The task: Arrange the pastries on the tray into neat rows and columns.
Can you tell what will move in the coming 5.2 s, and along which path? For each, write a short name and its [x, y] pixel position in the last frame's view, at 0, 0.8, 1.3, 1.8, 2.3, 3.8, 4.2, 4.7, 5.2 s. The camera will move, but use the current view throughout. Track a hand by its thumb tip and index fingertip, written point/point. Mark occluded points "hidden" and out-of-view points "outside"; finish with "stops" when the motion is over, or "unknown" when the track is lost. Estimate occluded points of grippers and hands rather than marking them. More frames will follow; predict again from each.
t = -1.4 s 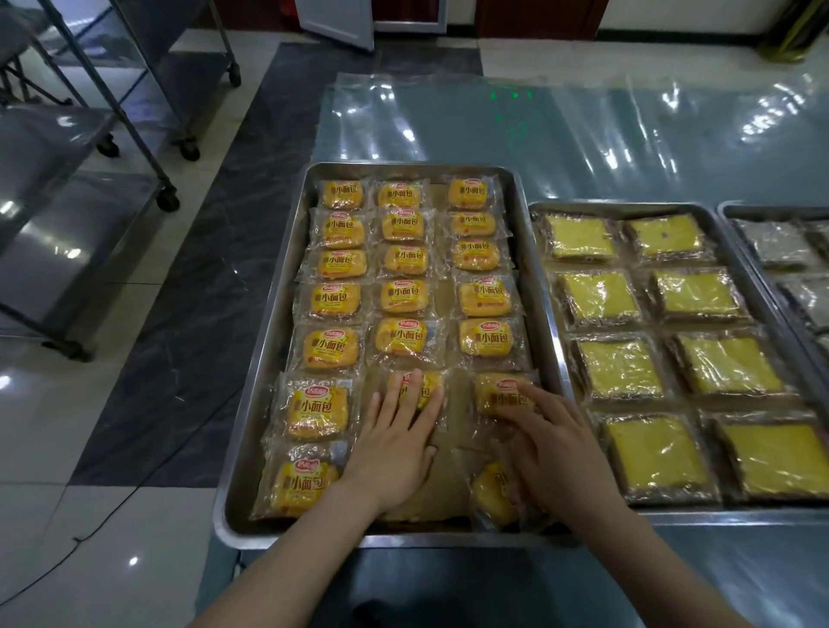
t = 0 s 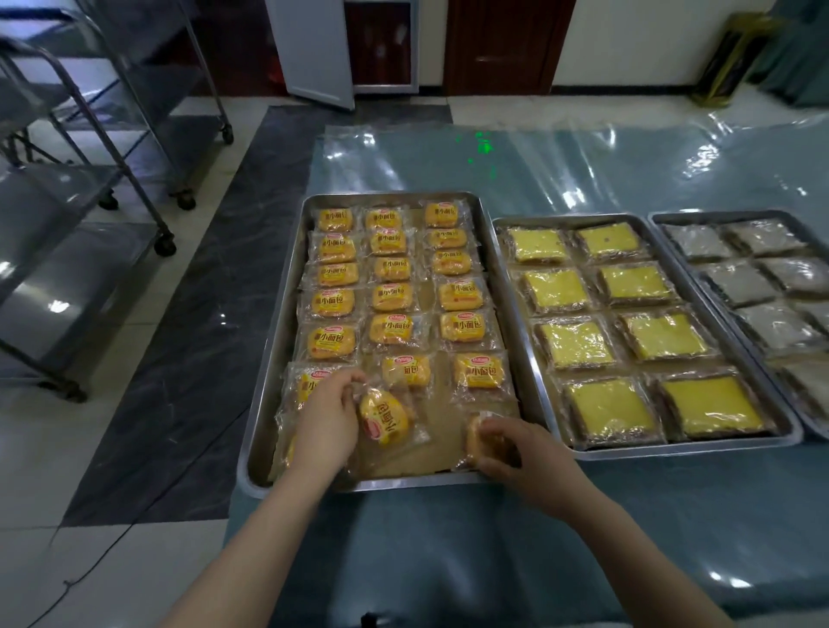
wrapped small yellow bun: [385, 416] [387, 421] [392, 423] [414, 430] [412, 435] [403, 445] stops
wrapped small yellow bun: [484, 440] [459, 446] [488, 412] [510, 396] [471, 434] [486, 445] stops
left hand: [349, 388]/[371, 377] [410, 417]/[387, 358] [391, 392]/[393, 354] [433, 412]/[435, 375] [422, 446]/[442, 412] [358, 447]/[337, 383] [348, 381]/[341, 333] [368, 396]/[348, 341] [369, 361]/[352, 321]
right hand: [476, 467]/[474, 433] [461, 476]/[465, 436] [512, 411]/[503, 408] [529, 362]/[520, 365] [455, 438]/[452, 389] [450, 399]/[455, 353] [449, 371]/[457, 330] [436, 380]/[450, 328] [439, 351]/[447, 314]

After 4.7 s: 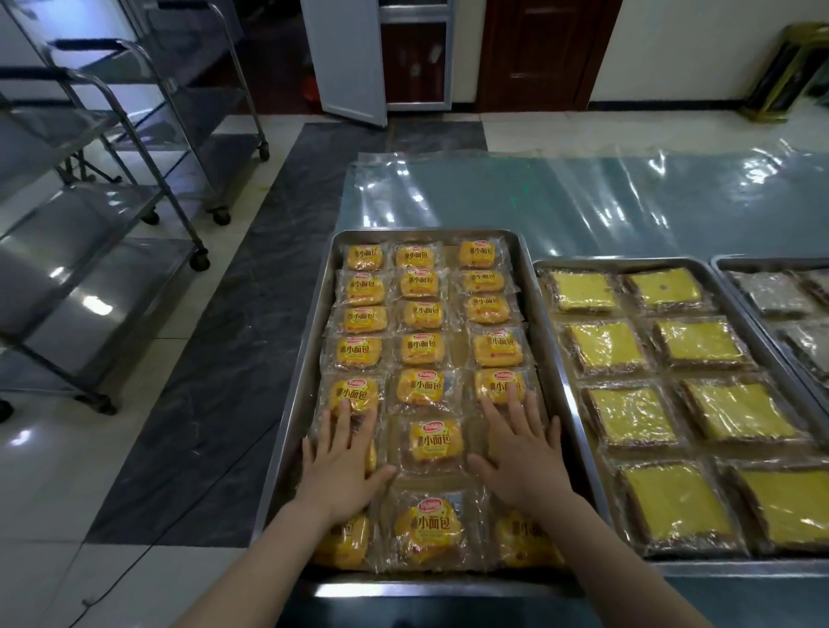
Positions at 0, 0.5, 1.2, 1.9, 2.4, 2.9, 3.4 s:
left hand: [393, 466]/[373, 402] [395, 426]/[378, 378] [389, 418]/[369, 370] [385, 375]/[371, 339] [383, 383]/[368, 341] [385, 354]/[372, 328] [386, 352]/[375, 329]
right hand: [469, 451]/[485, 390] [473, 416]/[482, 372] [401, 449]/[400, 396] [387, 375]/[396, 340] [407, 379]/[419, 336] [454, 363]/[470, 327] [415, 348]/[427, 316]

